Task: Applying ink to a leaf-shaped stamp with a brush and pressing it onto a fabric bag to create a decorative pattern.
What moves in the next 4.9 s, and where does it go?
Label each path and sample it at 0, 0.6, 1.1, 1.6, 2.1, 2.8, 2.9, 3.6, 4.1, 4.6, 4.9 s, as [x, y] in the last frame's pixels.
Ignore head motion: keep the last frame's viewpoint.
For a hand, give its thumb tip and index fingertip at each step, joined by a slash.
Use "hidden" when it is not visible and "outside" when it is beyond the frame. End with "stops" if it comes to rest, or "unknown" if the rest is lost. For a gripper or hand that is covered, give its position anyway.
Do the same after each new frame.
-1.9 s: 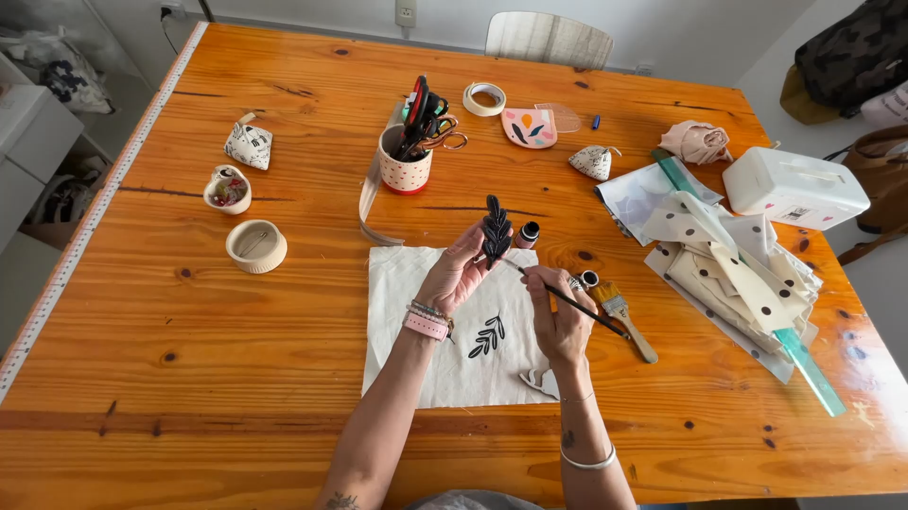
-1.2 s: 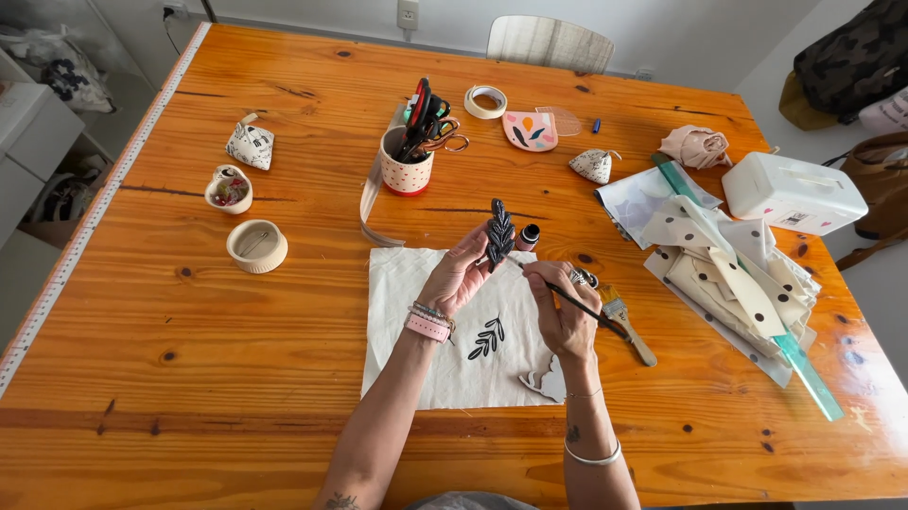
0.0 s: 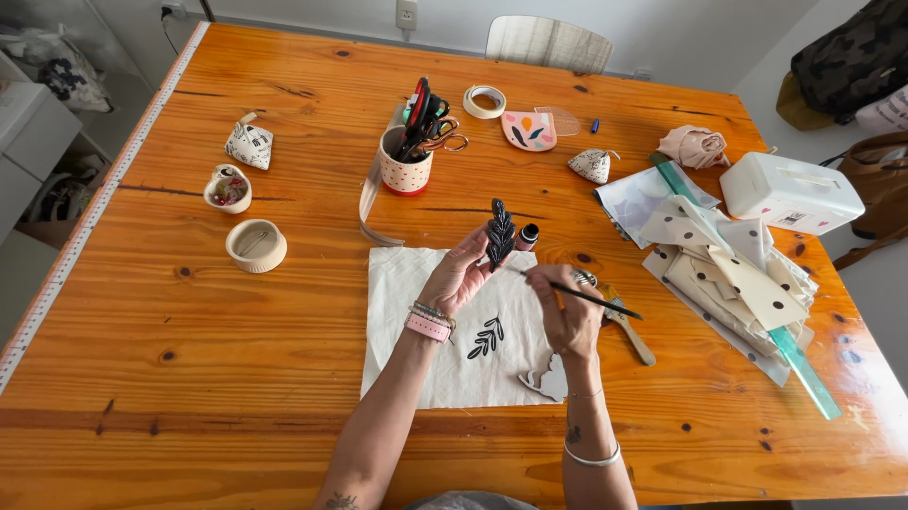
thin black paintbrush: [573, 292] [582, 281] [578, 290] [580, 289] [580, 288] [585, 263] [587, 268] [590, 271] [599, 266] [593, 260] [595, 270]
right hand: [534, 275]/[526, 276] [548, 247]/[543, 263] [541, 255]/[539, 263] [544, 258]/[541, 270] [543, 255]/[540, 267] [548, 231]/[541, 233] [546, 238]/[540, 244] [563, 241]/[552, 245] [566, 236]/[554, 240] [562, 231]/[554, 231] [563, 240]/[552, 243]

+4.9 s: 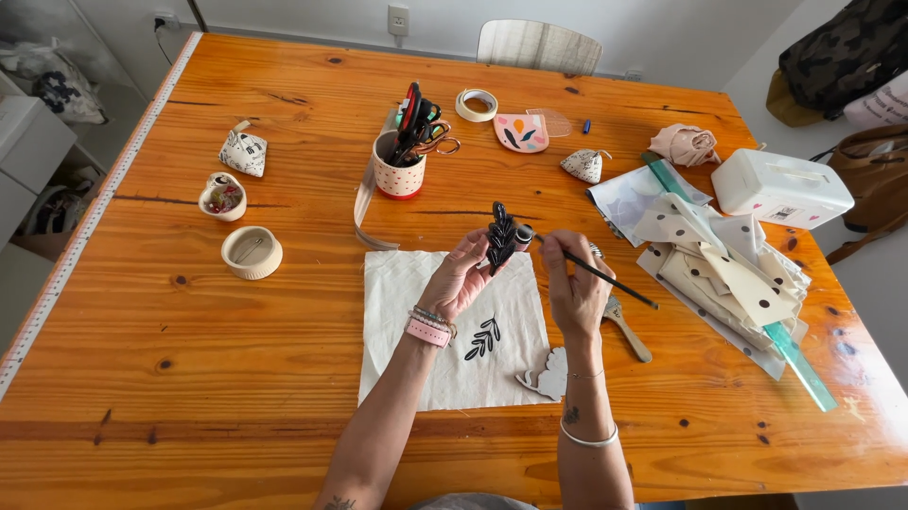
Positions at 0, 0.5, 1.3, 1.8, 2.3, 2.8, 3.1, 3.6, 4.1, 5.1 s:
leaf-shaped stamp with black inked face: [501, 237] [498, 235] [492, 233] [495, 232] [491, 231] [489, 230] [488, 229] [497, 281] [474, 279] [473, 291]
thin black paintbrush: [586, 266] [568, 270] [556, 300] [554, 302] [562, 301] [596, 339] [591, 340] [589, 335] [584, 325] [584, 325]
left hand: [488, 233]/[493, 228] [484, 233]/[489, 228] [478, 232]/[481, 227] [480, 234]/[484, 228] [476, 232]/[480, 228] [475, 230]/[480, 224] [472, 229]/[478, 223] [482, 277]/[490, 271] [477, 285]/[478, 267] [450, 285]/[446, 276]
right hand: [553, 238]/[543, 241] [532, 249]/[528, 252] [515, 283]/[515, 286] [516, 275]/[514, 277] [525, 287]/[523, 291] [593, 322]/[589, 309] [602, 327]/[584, 314] [547, 271]/[531, 244] [493, 288]/[493, 274] [491, 280]/[486, 274]

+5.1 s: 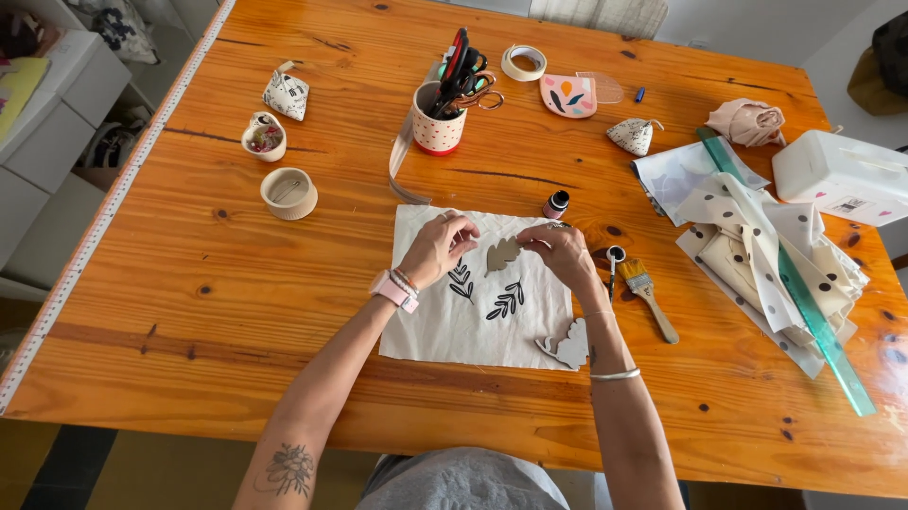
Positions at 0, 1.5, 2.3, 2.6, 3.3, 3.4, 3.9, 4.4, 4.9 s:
left hand: [480, 245]/[476, 236] [497, 251]/[494, 237] [502, 278]/[490, 245] [511, 280]/[490, 244] [510, 277]/[487, 250] [508, 276]/[487, 251] [504, 272]/[480, 248] [505, 277]/[487, 242] [484, 259]/[513, 247]
right hand: [522, 245]/[517, 238] [520, 238]/[513, 238] [511, 241]/[506, 242] [504, 236]/[500, 240] [499, 240]/[492, 239] [499, 240]/[492, 239] [522, 236]/[517, 227] [521, 237]/[512, 229] [516, 276]/[518, 267]

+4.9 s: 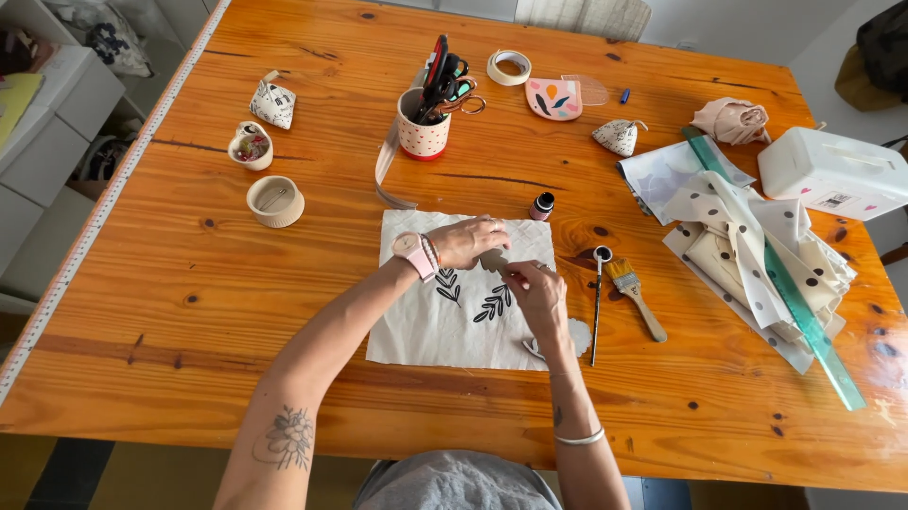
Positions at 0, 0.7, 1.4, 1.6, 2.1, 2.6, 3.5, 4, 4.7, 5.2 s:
left hand: [472, 261]/[501, 248] [490, 275]/[502, 229] [483, 278]/[487, 245] [481, 278]/[486, 245] [478, 278]/[486, 245] [456, 250]/[484, 240] [460, 245]/[487, 239] [469, 279]/[489, 264] [476, 280]/[495, 263] [499, 297]/[494, 257]
right hand: [504, 277]/[505, 268] [524, 260]/[527, 249] [513, 255]/[513, 245] [513, 254]/[513, 245] [513, 256]/[508, 249] [513, 249]/[509, 243] [514, 250]/[510, 244] [514, 252]/[509, 245] [506, 281]/[495, 248] [521, 274]/[512, 242]

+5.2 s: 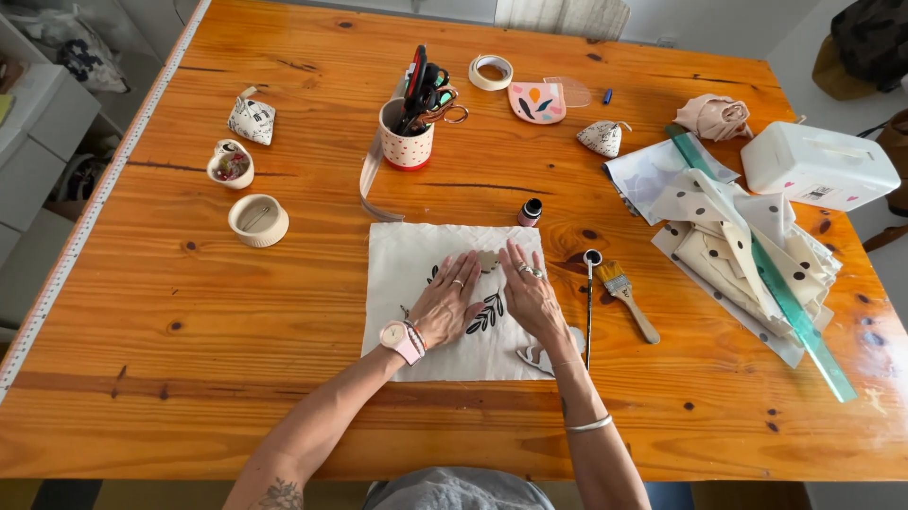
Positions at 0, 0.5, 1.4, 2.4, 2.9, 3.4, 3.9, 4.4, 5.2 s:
left hand: [488, 305]/[481, 265] [497, 293]/[507, 247] [488, 301]/[484, 264] [484, 312]/[485, 265] [485, 315]/[484, 265] [472, 301]/[486, 263] [467, 294]/[478, 264] [473, 304]/[479, 263] [479, 304]/[481, 269]
right hand: [509, 281]/[498, 249] [493, 291]/[487, 255] [488, 287]/[487, 254] [476, 286]/[481, 255] [474, 288]/[481, 254] [471, 290]/[479, 254] [470, 292]/[479, 252] [468, 297]/[476, 254] [472, 286]/[479, 252]

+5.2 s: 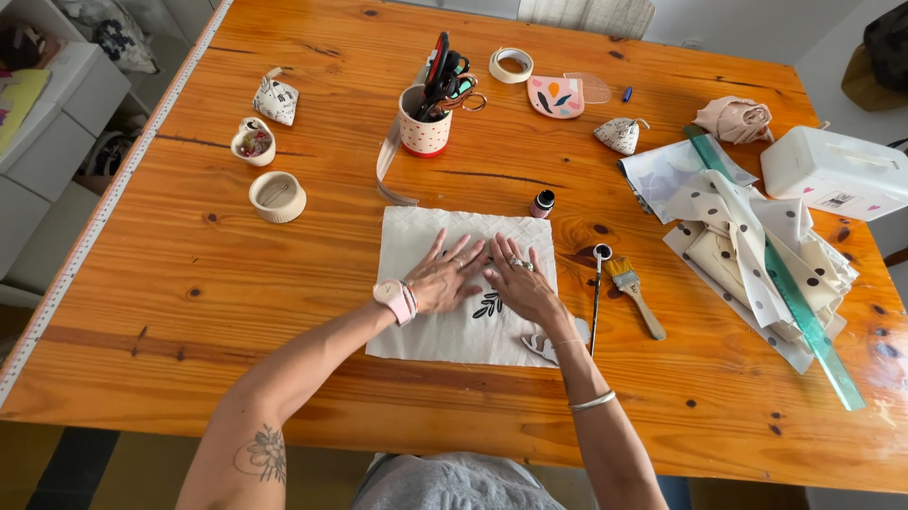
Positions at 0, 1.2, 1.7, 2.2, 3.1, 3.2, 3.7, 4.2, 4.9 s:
leaf-shaped stamp with black inked face: [488, 249] [494, 234] [427, 191] [406, 200] [434, 200] [437, 198] [455, 193] stops
thin black paintbrush: [596, 309] [596, 309] [596, 309] [595, 314] [576, 158] [577, 152] [597, 143] [602, 153] [534, 137]
left hand: [487, 290]/[491, 257] [499, 246]/[497, 233] [423, 190]/[425, 173] [400, 201]/[402, 187] [427, 201]/[429, 186] [430, 198]/[433, 184] [448, 193]/[452, 180] stops
right hand: [481, 272]/[489, 240] [527, 279]/[525, 266] [571, 277]/[568, 269] [598, 295]/[607, 294] [572, 164]/[568, 179] [571, 162]/[568, 179] [598, 164]/[583, 178] [590, 170]/[583, 183] [542, 166]/[553, 174]

